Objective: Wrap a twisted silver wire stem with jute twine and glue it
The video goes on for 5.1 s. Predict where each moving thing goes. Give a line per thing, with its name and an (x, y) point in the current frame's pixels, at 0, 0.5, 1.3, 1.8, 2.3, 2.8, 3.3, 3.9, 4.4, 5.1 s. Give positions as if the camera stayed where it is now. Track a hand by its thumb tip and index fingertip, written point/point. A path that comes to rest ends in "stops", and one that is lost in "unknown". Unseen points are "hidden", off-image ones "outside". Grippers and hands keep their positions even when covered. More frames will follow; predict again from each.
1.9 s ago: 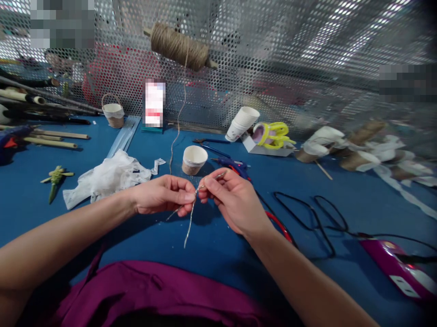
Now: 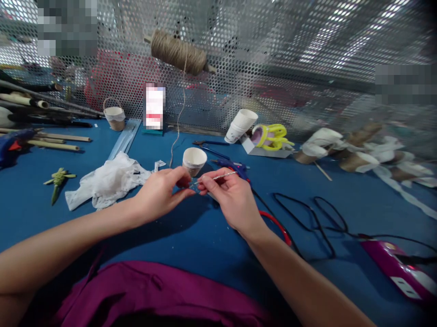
twisted silver wire stem with twine: (201, 183) (199, 190) (199, 189) (202, 192) (207, 183) (210, 188) (212, 182) (213, 188) (217, 180) (214, 184)
left hand: (193, 191)/(188, 188) (199, 203)/(187, 203) (192, 196)/(188, 200) (187, 196)/(189, 202) (196, 193)/(192, 186) (197, 202)/(189, 204) (200, 196)/(189, 186) (197, 203)/(189, 203) (196, 191)/(185, 188) (183, 195)/(182, 199)
right hand: (202, 175)/(203, 179) (202, 181)/(206, 184) (198, 182)/(205, 186) (191, 191)/(194, 197) (203, 177)/(205, 183) (200, 185)/(201, 193) (205, 175)/(205, 182) (205, 182)/(205, 187) (206, 174)/(205, 181) (201, 181)/(202, 188)

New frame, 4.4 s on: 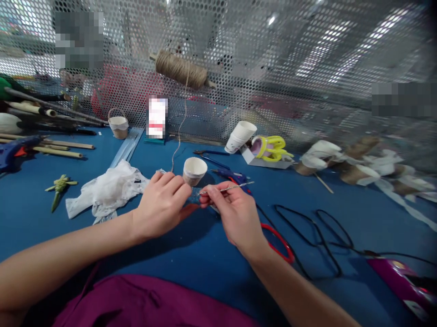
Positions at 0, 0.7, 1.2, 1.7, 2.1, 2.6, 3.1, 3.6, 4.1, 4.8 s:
twisted silver wire stem with twine: (217, 191) (214, 195) (214, 193) (217, 190) (220, 188) (215, 190) (216, 193) (222, 195) (234, 193) (233, 196)
left hand: (196, 202)/(185, 198) (183, 206)/(182, 209) (193, 208)/(190, 208) (192, 201)/(190, 205) (189, 204)/(188, 206) (184, 206)/(185, 210) (183, 203)/(184, 208) (193, 208)/(190, 209) (195, 203)/(189, 202) (193, 212)/(188, 216)
right hand: (206, 185)/(205, 192) (201, 192)/(201, 199) (199, 192)/(202, 198) (201, 190)/(204, 197) (205, 185)/(208, 193) (197, 191)/(202, 196) (193, 196)/(196, 201) (198, 197)/(197, 204) (204, 189)/(202, 197) (202, 201)/(195, 207)

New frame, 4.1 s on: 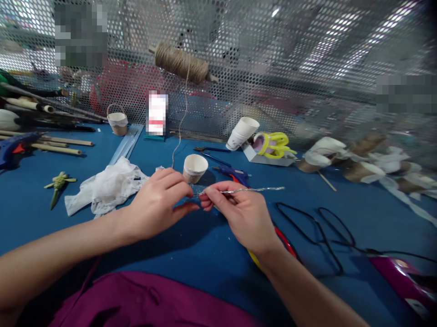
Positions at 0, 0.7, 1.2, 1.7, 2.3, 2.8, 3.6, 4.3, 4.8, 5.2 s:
twisted silver wire stem with twine: (236, 191) (235, 194) (231, 189) (228, 193) (227, 191) (230, 192) (233, 188) (232, 190) (223, 189) (225, 189)
left hand: (195, 201)/(189, 199) (193, 210)/(188, 213) (198, 203)/(185, 198) (187, 197)/(182, 201) (192, 207)/(185, 210) (195, 213)/(188, 218) (192, 198)/(185, 202) (200, 218)/(188, 218) (195, 211)/(186, 213) (194, 204)/(187, 210)
right hand: (205, 187)/(203, 195) (203, 199)/(196, 204) (202, 188)/(198, 197) (200, 191)/(196, 202) (201, 198)/(197, 205) (201, 198)/(197, 207) (203, 188)/(200, 198) (203, 198)/(199, 209) (199, 194)/(196, 202) (204, 191)/(197, 200)

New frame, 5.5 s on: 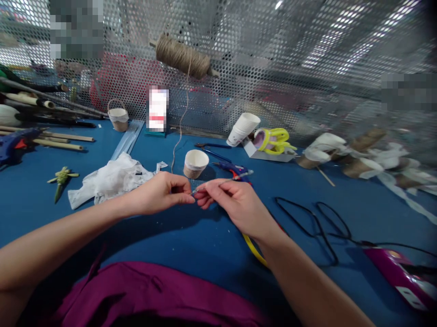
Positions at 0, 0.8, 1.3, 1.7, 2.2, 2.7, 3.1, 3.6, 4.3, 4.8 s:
twisted silver wire stem with twine: (223, 183) (210, 195) (212, 194) (208, 192) (209, 190) (214, 187) (211, 188) (211, 192) (210, 188) (214, 187)
left hand: (194, 199)/(185, 202) (205, 207)/(199, 222) (206, 208)/(200, 225) (207, 204)/(198, 220) (203, 201)/(202, 216) (205, 210)/(204, 226) (206, 207)/(205, 221) (203, 212)/(202, 223) (203, 205)/(196, 213) (205, 204)/(198, 214)
right hand: (204, 184)/(196, 193) (205, 192)/(203, 194) (205, 191)/(203, 193) (203, 186)/(201, 189) (215, 175)/(212, 182) (208, 183)/(208, 189) (215, 173)/(214, 178) (216, 173)/(212, 178) (206, 185)/(208, 187) (205, 186)/(208, 188)

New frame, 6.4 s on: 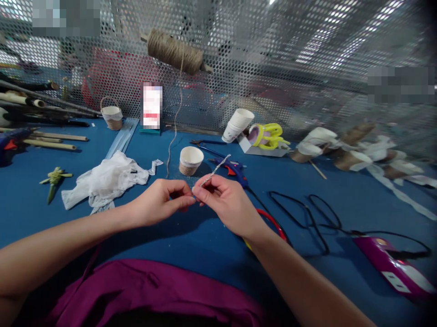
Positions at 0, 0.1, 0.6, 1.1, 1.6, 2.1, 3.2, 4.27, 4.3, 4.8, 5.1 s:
twisted silver wire stem with twine: (210, 177) (210, 177) (208, 183) (204, 187) (196, 189) (194, 193) (198, 187) (207, 176) (207, 176) (204, 179) (203, 180)
left hand: (195, 199)/(186, 208) (195, 201)/(186, 209) (199, 203)/(187, 208) (199, 203)/(187, 210) (197, 192)/(194, 208) (198, 194)/(194, 209) (198, 188)/(195, 203) (193, 198)/(193, 210) (194, 199)/(193, 210) (194, 200)/(191, 211) (196, 204)/(190, 217)
right hand: (192, 186)/(195, 191) (194, 183)/(195, 188) (210, 167)/(212, 176) (207, 169)/(208, 178) (193, 183)/(197, 186) (192, 182)/(195, 186) (206, 172)/(198, 183) (202, 175)/(203, 183) (202, 175)/(204, 183) (200, 175)/(201, 178) (199, 177)/(203, 180)

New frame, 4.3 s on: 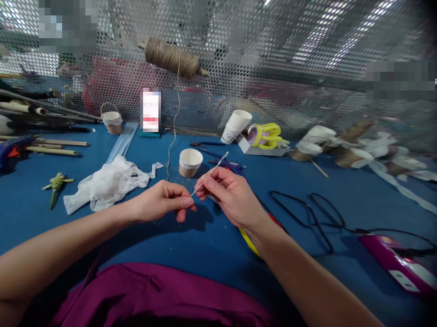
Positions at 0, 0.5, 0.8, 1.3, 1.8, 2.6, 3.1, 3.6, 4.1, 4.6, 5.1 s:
twisted silver wire stem with twine: (206, 178) (203, 180) (202, 182) (201, 185) (184, 194) (173, 210) (174, 194) (176, 193) (170, 202) (176, 214) (173, 199)
blue-handled cutting pliers: (206, 147) (206, 147) (206, 147) (206, 147) (206, 147) (206, 147) (206, 147) (205, 138) (226, 184) (200, 208) (215, 203)
left hand: (194, 201)/(193, 212) (194, 202)/(191, 213) (196, 205)/(191, 219) (193, 197)/(195, 212) (195, 199)/(200, 196) (197, 190)/(190, 200) (193, 184)/(191, 191) (190, 184)/(189, 192) (193, 179)/(194, 190) (195, 188)/(197, 201) (191, 186)/(194, 195)
right hand: (201, 176)/(203, 184) (199, 177)/(200, 180) (198, 178)/(202, 182) (201, 175)/(202, 178) (200, 181)/(195, 186) (194, 187)/(194, 185) (211, 142)/(208, 146) (205, 138)/(206, 136) (232, 179)/(219, 179) (199, 208)/(196, 201) (208, 208)/(202, 191)

